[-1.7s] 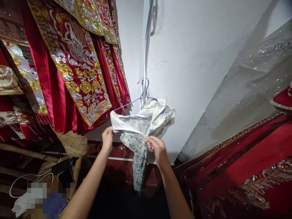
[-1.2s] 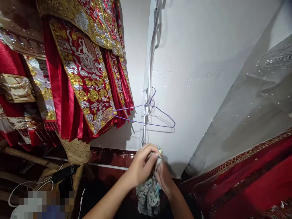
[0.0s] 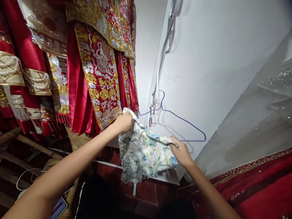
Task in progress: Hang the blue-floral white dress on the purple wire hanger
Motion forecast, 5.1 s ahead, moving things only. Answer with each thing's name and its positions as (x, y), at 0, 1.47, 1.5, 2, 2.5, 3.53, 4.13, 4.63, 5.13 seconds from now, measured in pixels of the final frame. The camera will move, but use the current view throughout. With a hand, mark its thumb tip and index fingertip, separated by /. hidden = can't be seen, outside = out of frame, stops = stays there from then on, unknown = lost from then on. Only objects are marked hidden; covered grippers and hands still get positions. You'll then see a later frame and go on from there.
blue-floral white dress: (142, 152) (160, 163) (160, 162) (159, 153) (156, 158) (135, 167) (145, 157) (140, 148) (147, 142)
purple wire hanger: (163, 120) (164, 116) (164, 116) (158, 114) (156, 112) (136, 128) (152, 117) (151, 113) (153, 116)
left hand: (131, 122)/(130, 122) (139, 117)/(140, 119) (139, 117)/(140, 119) (135, 112)/(133, 114) (133, 115)/(133, 112) (131, 120)/(130, 124) (148, 108)/(147, 110) (142, 110)/(144, 108) (140, 168)/(142, 165)
right hand: (171, 144)/(169, 145) (197, 139)/(204, 125) (197, 139)/(204, 124) (198, 135)/(195, 133) unknown

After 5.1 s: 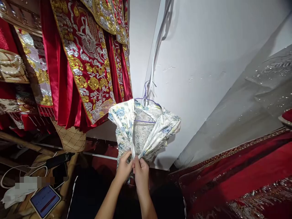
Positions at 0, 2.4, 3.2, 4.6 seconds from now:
blue-floral white dress: (141, 135) (141, 178) (129, 147) (143, 149)
purple wire hanger: (146, 108) (146, 108) (146, 108) (144, 100)
left hand: (135, 160)/(136, 157) (151, 158)/(155, 154) (118, 118)/(119, 119) (122, 104)/(121, 109)

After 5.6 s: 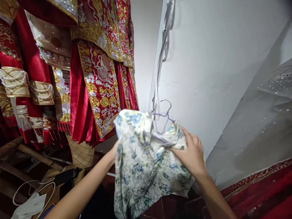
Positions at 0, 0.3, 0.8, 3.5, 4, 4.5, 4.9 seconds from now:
blue-floral white dress: (146, 161) (148, 155) (145, 156) (155, 186) (149, 190) (142, 172) (152, 161)
purple wire hanger: (164, 119) (152, 115) (151, 124) (151, 124) (151, 124) (151, 124) (158, 125)
right hand: (169, 143)/(180, 126) (159, 140)/(162, 122) (155, 170)/(152, 172) (164, 167)/(155, 169) (156, 158)/(155, 154) (169, 140)/(165, 137) (171, 144)/(167, 142)

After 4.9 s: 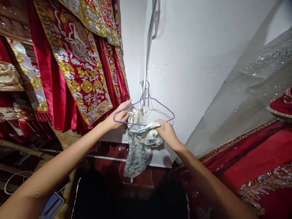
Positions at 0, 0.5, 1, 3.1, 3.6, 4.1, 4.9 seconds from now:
blue-floral white dress: (141, 143) (135, 151) (137, 155) (143, 144) (151, 138) (114, 170) (137, 141)
purple wire hanger: (146, 109) (148, 110) (151, 111) (145, 101) (153, 93) (120, 132) (137, 104)
left hand: (130, 116)/(133, 115) (111, 117)/(105, 123) (112, 118)/(113, 119) (124, 102)/(122, 106) (131, 104)/(134, 99) (115, 135)/(119, 137) (132, 100)/(136, 101)
right hand: (158, 127)/(155, 126) (154, 128)/(151, 125) (157, 135)/(151, 130) (186, 113)/(174, 116) unknown

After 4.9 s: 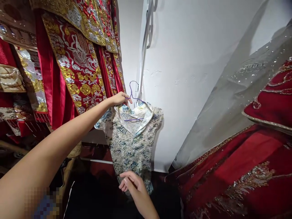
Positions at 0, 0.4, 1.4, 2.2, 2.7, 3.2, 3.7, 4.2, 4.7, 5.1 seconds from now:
blue-floral white dress: (131, 143) (131, 137) (135, 143) (133, 141) (140, 138) (135, 136) (130, 138) (133, 138) (137, 157) (130, 171)
purple wire hanger: (133, 107) (135, 105) (130, 111) (127, 111) stops
left hand: (128, 103)/(131, 105) (130, 100)/(134, 102) (130, 119)/(132, 113) (132, 167)/(134, 165) (134, 170)/(135, 171) (138, 162)/(137, 165) (130, 114)/(131, 115) (110, 132)/(108, 132) (132, 137)/(134, 141) (131, 151)/(133, 156)
right hand: (125, 178)/(120, 178) (126, 178)/(121, 178) (136, 152)/(133, 160) (133, 162)/(132, 179) (136, 158)/(131, 171) (139, 113)/(135, 119) (132, 121)/(129, 130) (133, 145)/(127, 155) (142, 142)/(135, 146) (133, 153)/(136, 150)

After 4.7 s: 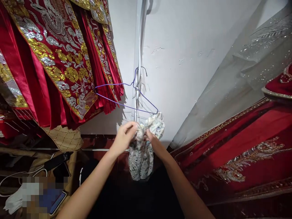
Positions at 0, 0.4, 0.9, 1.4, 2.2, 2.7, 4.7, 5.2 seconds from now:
blue-floral white dress: (144, 146) (138, 160) (138, 156) (133, 145) (133, 138) (129, 141) (143, 132) (143, 120)
purple wire hanger: (130, 97) (130, 97) (130, 97) (130, 97) (149, 102) (143, 101) (137, 88) (132, 77)
left hand: (138, 127)/(140, 130) (137, 140)/(139, 145) (137, 149)/(137, 148) (121, 135)/(115, 140) (120, 104)/(123, 103) (120, 103)/(125, 99) (114, 94)/(109, 96) (123, 87)/(124, 88)
right hand: (146, 130)/(139, 134) (139, 142)/(141, 139) (143, 148)/(147, 146) (146, 113)/(140, 106) (148, 125)/(149, 124) (151, 127)/(148, 118) (164, 112)/(159, 112) (182, 86)/(177, 83)

